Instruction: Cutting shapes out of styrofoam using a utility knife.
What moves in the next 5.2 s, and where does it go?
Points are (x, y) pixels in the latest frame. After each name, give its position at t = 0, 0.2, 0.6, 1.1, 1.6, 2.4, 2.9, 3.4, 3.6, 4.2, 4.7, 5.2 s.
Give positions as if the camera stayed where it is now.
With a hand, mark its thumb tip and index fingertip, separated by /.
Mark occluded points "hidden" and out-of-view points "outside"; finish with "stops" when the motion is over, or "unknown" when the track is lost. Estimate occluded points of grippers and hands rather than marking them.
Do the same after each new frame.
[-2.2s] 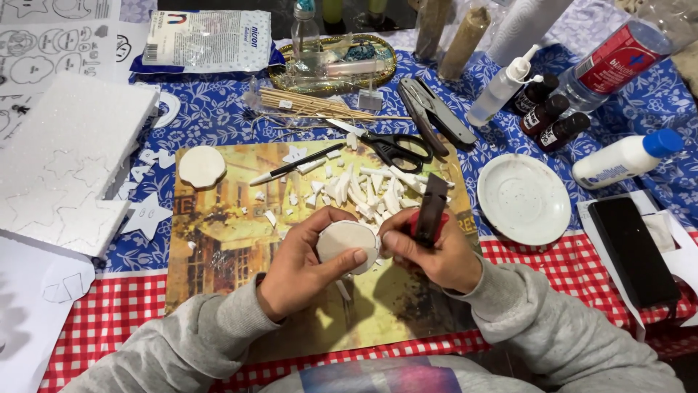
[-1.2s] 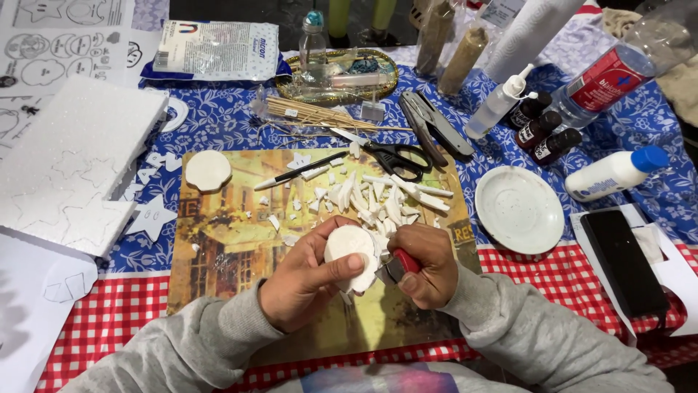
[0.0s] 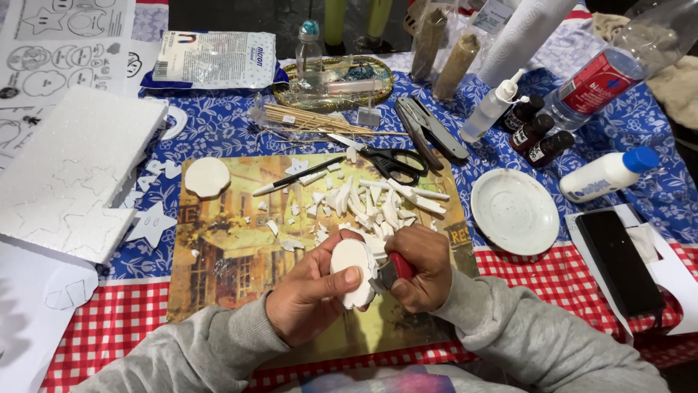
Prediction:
red and black utility knife: (394, 271) (396, 268) (398, 264) (423, 244) (424, 237) (388, 260) (385, 261) (383, 263) (380, 264) (379, 263) (391, 255) (394, 271)
left hand: (354, 270)/(365, 249) (355, 273)/(363, 250) (355, 274)/(362, 252) (357, 269)/(353, 242) (364, 268)/(358, 243) (352, 258)/(363, 232) (357, 263)/(368, 237) (352, 261)/(364, 237) (353, 263)/(365, 238) (353, 263)/(364, 239) (358, 268)/(365, 241) (351, 269)/(350, 233)
right hand: (393, 285)/(390, 254) (395, 284)/(391, 253) (398, 279)/(390, 250) (419, 274)/(398, 244) (386, 258)/(380, 258) (401, 267)/(388, 264) (391, 266)/(379, 263) (391, 268)/(384, 277) (388, 269)/(371, 268) (386, 268)/(379, 279) (391, 263)/(396, 278) (402, 283)/(381, 254)

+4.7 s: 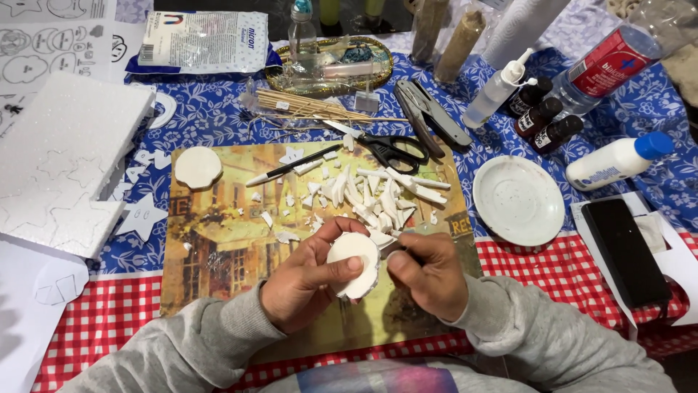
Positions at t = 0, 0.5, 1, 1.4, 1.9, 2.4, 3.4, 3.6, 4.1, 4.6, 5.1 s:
round white styrofoam piece: (353, 264) (346, 260) (350, 265) (343, 262) (351, 258) (345, 248) (345, 242) (356, 251) (359, 257) (357, 257) (350, 237)
red and black utility knife: (392, 249) (394, 265) (388, 266) (403, 255) (422, 250) (421, 234) (406, 269) (399, 265) (396, 267) (402, 242) (427, 237)
left hand: (357, 262)/(364, 235) (350, 263)/(349, 226) (353, 270)/(354, 232) (349, 264)/(346, 227) (364, 268)/(356, 232) (359, 260)/(350, 224) (349, 257)/(346, 206) (357, 264)/(355, 214) (360, 268)/(360, 221) (358, 267)/(359, 221) (356, 255)/(345, 215)
right hand: (392, 257)/(396, 272) (402, 278)/(380, 247) (396, 275)/(381, 254) (411, 261)/(392, 244) (385, 261)/(388, 264) (384, 249)/(378, 225) (411, 280)/(402, 250) (397, 280)/(393, 248) (394, 281)/(393, 251) (399, 253)/(402, 232) (386, 247)/(387, 217)

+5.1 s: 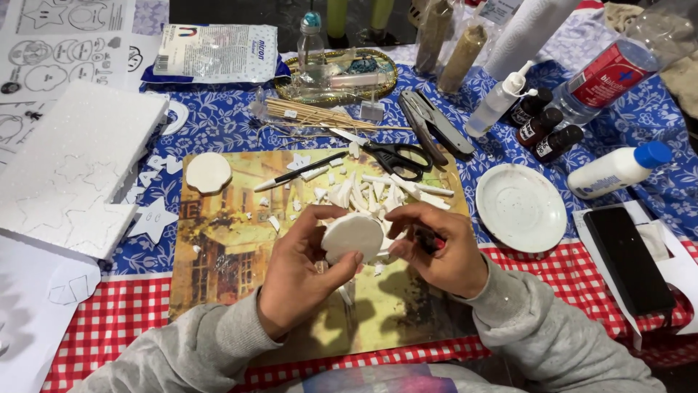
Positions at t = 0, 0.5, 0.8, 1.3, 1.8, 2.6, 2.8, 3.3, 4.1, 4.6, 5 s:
round white styrofoam piece: (352, 239) (353, 245) (357, 251) (351, 250) (353, 259) (362, 269) (362, 272) stops
red and black utility knife: (429, 239) (424, 249) (418, 252) (412, 249) (402, 276) (403, 275) (400, 283) (400, 277) stops
left hand: (358, 257)/(348, 217) (348, 250)/(348, 227) (352, 257)/(344, 208) (359, 258)/(356, 238) (359, 264)/(364, 244) (363, 271)/(378, 253) (364, 274)/(378, 252) (367, 278)/(381, 256) (364, 274)/(375, 253) (364, 275)/(375, 257) (368, 279)/(379, 255)
right hand: (388, 249)/(389, 219) (410, 273)/(394, 256) (432, 235)/(405, 240) (392, 262)/(382, 245) (407, 288)/(400, 261) (407, 286)/(397, 263) (406, 291)/(397, 271) (407, 289)/(398, 268) (411, 288)/(405, 267) (409, 291)/(402, 271) (411, 288)/(410, 273)

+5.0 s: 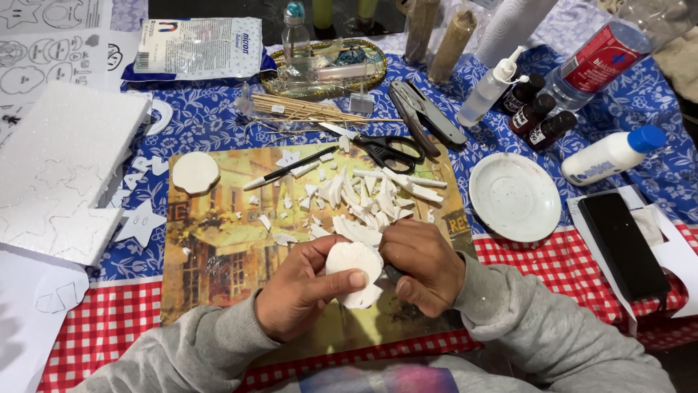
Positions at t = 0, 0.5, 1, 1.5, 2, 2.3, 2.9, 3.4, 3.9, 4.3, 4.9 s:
round white styrofoam piece: (354, 273) (349, 261) (349, 261) (348, 258) (364, 221) (363, 239) (368, 233) (364, 226) (367, 223) (351, 233) (324, 216)
red and black utility knife: (392, 274) (421, 242) (423, 241) (410, 233) (422, 238) (405, 277) (418, 249) (402, 260) (406, 250) (397, 261) (385, 242)
left hand: (358, 277)/(369, 253) (357, 270)/(359, 253) (359, 272)/(359, 259) (360, 270)/(355, 234) (335, 238)/(339, 221) (363, 273)/(354, 211) (329, 233)/(339, 225) (348, 253)/(338, 214) (354, 260)/(351, 224) (354, 250)/(346, 215) (318, 221)/(323, 205)
right hand: (400, 285)/(400, 269) (401, 270)/(402, 245) (379, 253)/(380, 244) (385, 235)/(368, 223) (382, 247)/(395, 235) (375, 271)/(379, 249) (380, 260)/(385, 247) (370, 248)/(363, 244) (368, 251)/(366, 241) (374, 259)/(355, 248) (378, 255)/(379, 230)

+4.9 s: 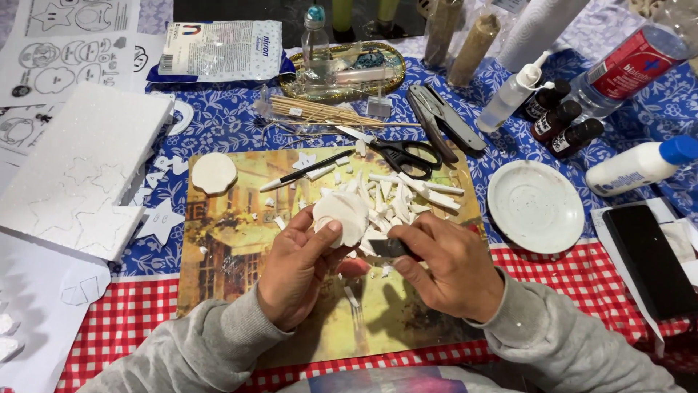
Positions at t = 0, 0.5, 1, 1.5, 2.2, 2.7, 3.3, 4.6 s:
round white styrofoam piece: (340, 218) (339, 223) (341, 224) (342, 225) (342, 224) (338, 223) (341, 223) (358, 238)
red and black utility knife: (401, 247) (394, 250) (393, 249) (393, 249) (401, 239) (422, 219) (396, 242) (412, 242)
left hand: (334, 223)/(340, 207) (338, 232)/(338, 209) (338, 236)/(342, 212) (341, 237)/(345, 214) (342, 238)/(345, 214) (338, 234)/(341, 209) (341, 235)/(344, 212) (356, 250)/(357, 220)
right hand: (394, 259)/(395, 234) (381, 262)/(393, 241) (379, 261)/(391, 242) (379, 262)/(391, 243) (386, 250)/(400, 231) (411, 228)/(422, 217) (385, 253)/(397, 236) (396, 246)/(393, 238)

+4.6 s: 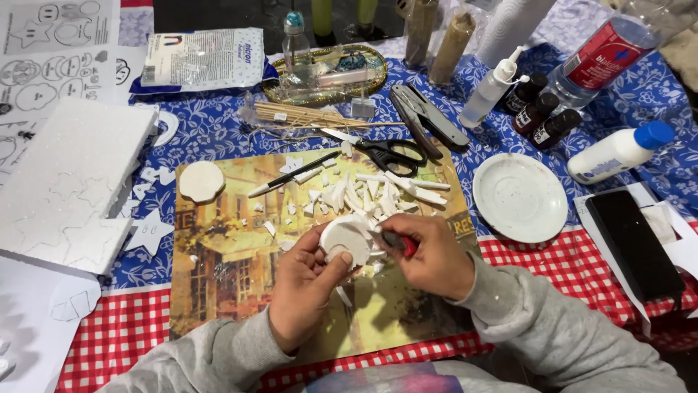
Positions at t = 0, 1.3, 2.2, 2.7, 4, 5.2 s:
round white styrofoam piece: (347, 242) (347, 243) (346, 242) (347, 244) (352, 255) (355, 260)
red and black utility knife: (400, 243) (393, 243) (397, 232) (414, 222) (392, 245) (411, 231)
left hand: (346, 254)/(346, 225) (344, 256)/(348, 228) (344, 252)/(349, 224) (345, 255)/(348, 230) (351, 265)/(357, 239) (352, 274)/(358, 246)
right hand: (385, 248)/(382, 240) (375, 256)/(408, 243) (379, 242)/(410, 232) (390, 240)/(403, 222) (375, 257)/(411, 245) (405, 226)/(387, 208)

